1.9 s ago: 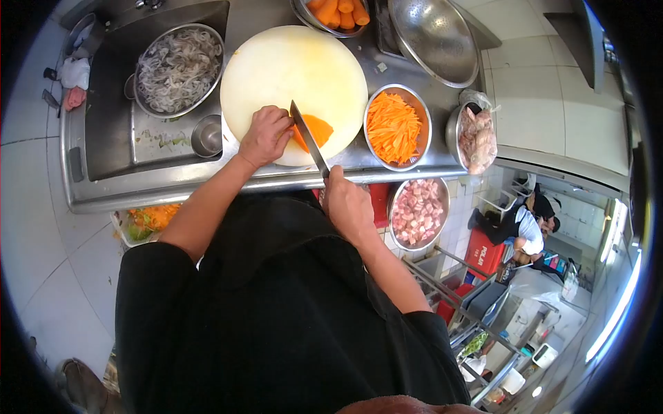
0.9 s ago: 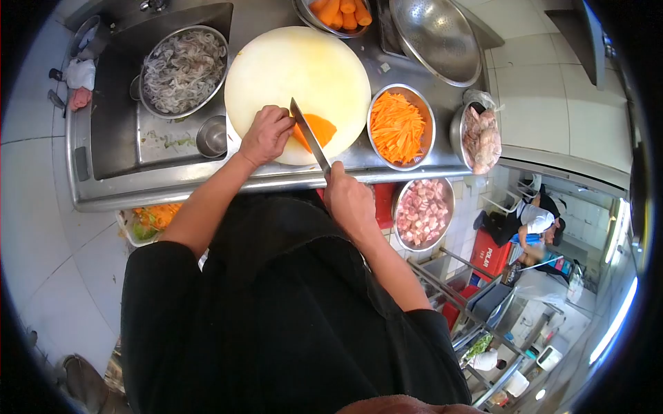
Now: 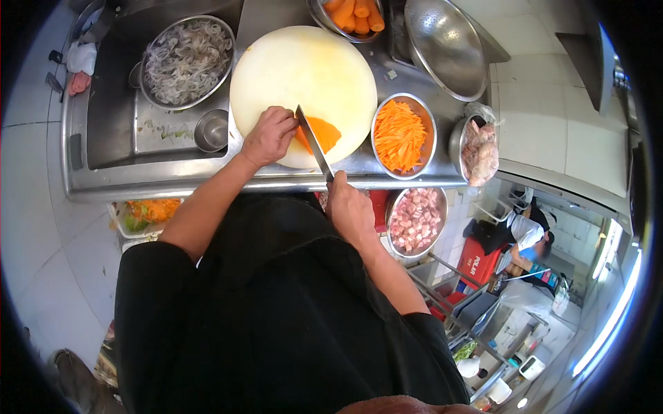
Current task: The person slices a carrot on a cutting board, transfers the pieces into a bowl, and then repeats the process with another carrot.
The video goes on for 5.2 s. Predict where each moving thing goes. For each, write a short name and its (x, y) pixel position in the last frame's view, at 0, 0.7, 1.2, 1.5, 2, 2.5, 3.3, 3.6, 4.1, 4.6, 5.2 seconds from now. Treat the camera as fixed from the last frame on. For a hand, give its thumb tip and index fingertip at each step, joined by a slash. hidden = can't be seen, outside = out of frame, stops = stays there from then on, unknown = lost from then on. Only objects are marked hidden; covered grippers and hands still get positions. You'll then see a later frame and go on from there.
cleaver with wooden handle: (314, 144) (312, 137) (306, 135) (311, 138) (306, 137) (305, 139) (305, 140) (308, 137) (310, 142) (335, 129) (340, 91)
left hand: (292, 132)/(297, 123) (292, 133)/(294, 125) (292, 131)/(294, 124) (291, 131)/(293, 125) (289, 127)/(290, 123) (288, 127)/(288, 124) (287, 125)/(288, 123) (287, 125)/(286, 123) (288, 125)/(289, 122) (290, 124)/(290, 120) (330, 156)/(327, 118)
right hand: (335, 189)/(339, 187) (331, 175)/(334, 175) (323, 174)/(326, 172) (334, 181)/(336, 180) (326, 176)/(329, 173) (321, 179)/(327, 177) (324, 179)/(327, 177) (323, 174)/(331, 176) (327, 181)/(335, 181) (350, 167)/(360, 167) (355, 127)/(361, 119)

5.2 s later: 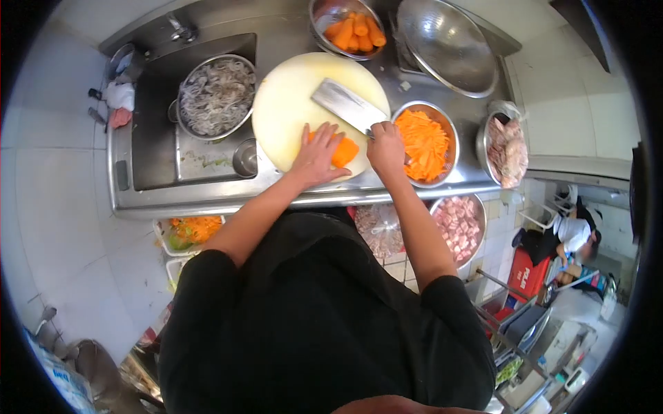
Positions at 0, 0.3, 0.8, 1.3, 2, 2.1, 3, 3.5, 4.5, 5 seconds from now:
cleaver with wooden handle: (351, 108) (349, 108) (349, 108) (349, 108) (349, 108) (350, 109) (356, 162) (353, 158) (345, 154) (342, 153)
left hand: (349, 169)/(341, 134) (347, 168)/(343, 132) (339, 168)/(335, 135) (342, 166)/(341, 134) (341, 165)/(335, 134) (341, 167)/(336, 134) (334, 166)/(335, 153) stops
right hand: (370, 139)/(374, 131) (352, 153)/(347, 131) (348, 165)/(350, 141) (345, 164)/(347, 147) (364, 155)/(361, 138) (380, 150)/(378, 134) (373, 198)/(376, 193) (378, 192)/(376, 193) (368, 185)/(367, 191) (366, 181)/(363, 188)

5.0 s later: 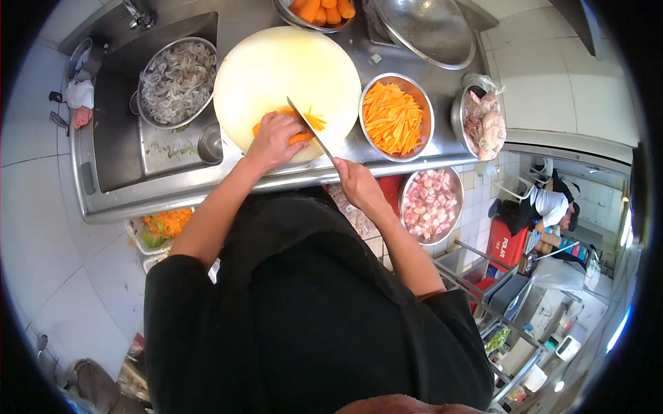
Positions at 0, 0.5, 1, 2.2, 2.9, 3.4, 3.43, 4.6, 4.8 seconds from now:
cleaver with wooden handle: (311, 129) (311, 134) (308, 133) (302, 133) (300, 132) (295, 130) stops
left hand: (302, 141)/(303, 130) (295, 142)/(298, 128) (295, 145)/(297, 131) (283, 144)/(288, 129) (283, 144)/(287, 131) (283, 143)/(288, 130) (284, 144)/(288, 129) (269, 144)/(274, 132) (275, 144)/(282, 134)
right hand: (338, 158)/(335, 165) (343, 165)/(344, 179) (333, 161)/(334, 168) (329, 164)/(331, 172) (325, 162)/(328, 173) (318, 161)/(321, 175) stops

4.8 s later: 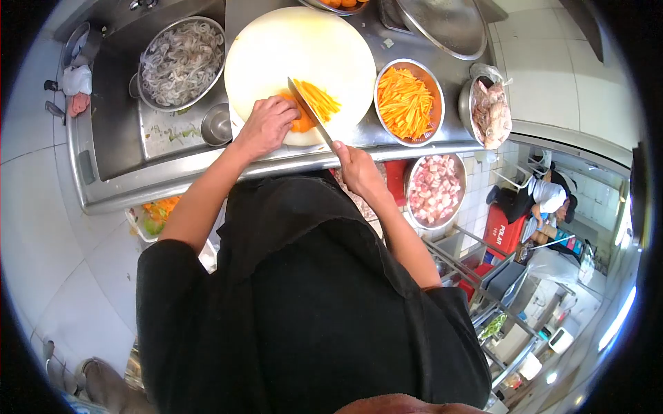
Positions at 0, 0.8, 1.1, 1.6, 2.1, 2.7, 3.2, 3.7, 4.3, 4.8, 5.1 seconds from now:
cleaver with wooden handle: (311, 114) (311, 118) (304, 114) (303, 112) (305, 118) (297, 109) (296, 113) (300, 123) (296, 119) (299, 125) (297, 119)
left hand: (291, 125)/(298, 116) (289, 127)/(298, 115) (286, 126)/(294, 115) (283, 124)/(289, 113) (283, 124)/(288, 114) (278, 126)/(283, 115) (278, 125)/(284, 115) (277, 123)/(283, 111) (265, 123)/(268, 111) (272, 121)/(275, 115) (271, 120)/(276, 112)
right hand: (337, 142)/(338, 156) (339, 147)/(339, 160) (331, 143)/(331, 154) (334, 141)/(336, 159) (335, 146)/(335, 159) (326, 134)/(327, 150) (323, 140)/(325, 153) (324, 149)/(325, 162) (322, 144)/(323, 157) (327, 154)/(328, 166) (324, 149)/(326, 164)

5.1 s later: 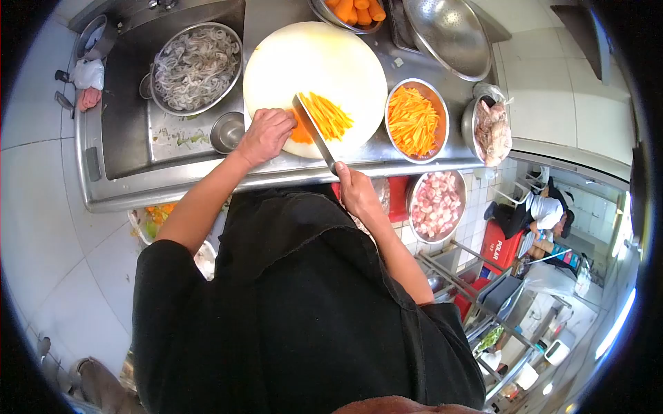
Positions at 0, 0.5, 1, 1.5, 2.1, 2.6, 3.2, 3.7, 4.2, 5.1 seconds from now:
cleaver with wooden handle: (314, 132) (307, 127) (305, 129) (309, 137) (303, 135) (300, 134) (299, 135) (296, 134) (296, 136) (347, 165)
left hand: (289, 132)/(294, 125) (289, 134)/(296, 124) (288, 131)/(288, 124) (288, 131)/(289, 123) (286, 131)/(289, 122) (285, 131)/(286, 124) (282, 129)/(284, 123) (282, 128)/(284, 124) (284, 130)/(285, 126) (332, 160)/(332, 129)
right hand: (340, 163)/(339, 178) (330, 158)/(330, 171) (329, 159)/(330, 174) (334, 169)/(333, 183) (324, 168)/(325, 179) (321, 165)/(321, 175) (319, 168)/(320, 180) (318, 169)/(319, 182) (315, 172)/(315, 182) (359, 196)/(375, 176)

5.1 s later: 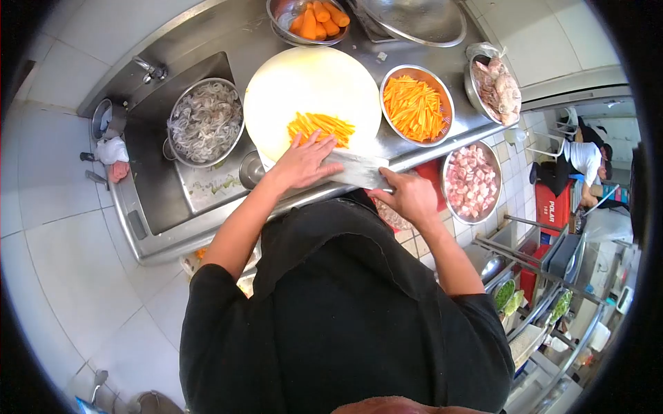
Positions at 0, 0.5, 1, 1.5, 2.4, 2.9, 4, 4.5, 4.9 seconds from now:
cleaver with wooden handle: (354, 169) (381, 127) (348, 154) (395, 134) (389, 133) (364, 136) (383, 138) stops
sliced carrot: (321, 129) (319, 132) (317, 116) (377, 81) hidden hidden hidden hidden hidden
small leftover carrot strips: hidden hidden hidden (343, 112) (332, 117) (332, 123) (347, 124) (343, 127) (323, 132)
left hand: (339, 168)/(334, 139) (320, 142)/(287, 135) (331, 123)/(305, 108) (385, 97)/(373, 72) (324, 128)/(323, 113) (334, 134)/(323, 121) (346, 125)/(346, 123) (338, 128)/(338, 127) (316, 136)/(317, 129)
right hand: (373, 194)/(384, 170) (407, 141)/(407, 159) (363, 161)/(372, 176) (405, 152)/(406, 169) (401, 169)/(402, 175) (381, 165)/(385, 170) (392, 176)/(391, 180) (389, 176)/(390, 182) (393, 172)/(395, 180)

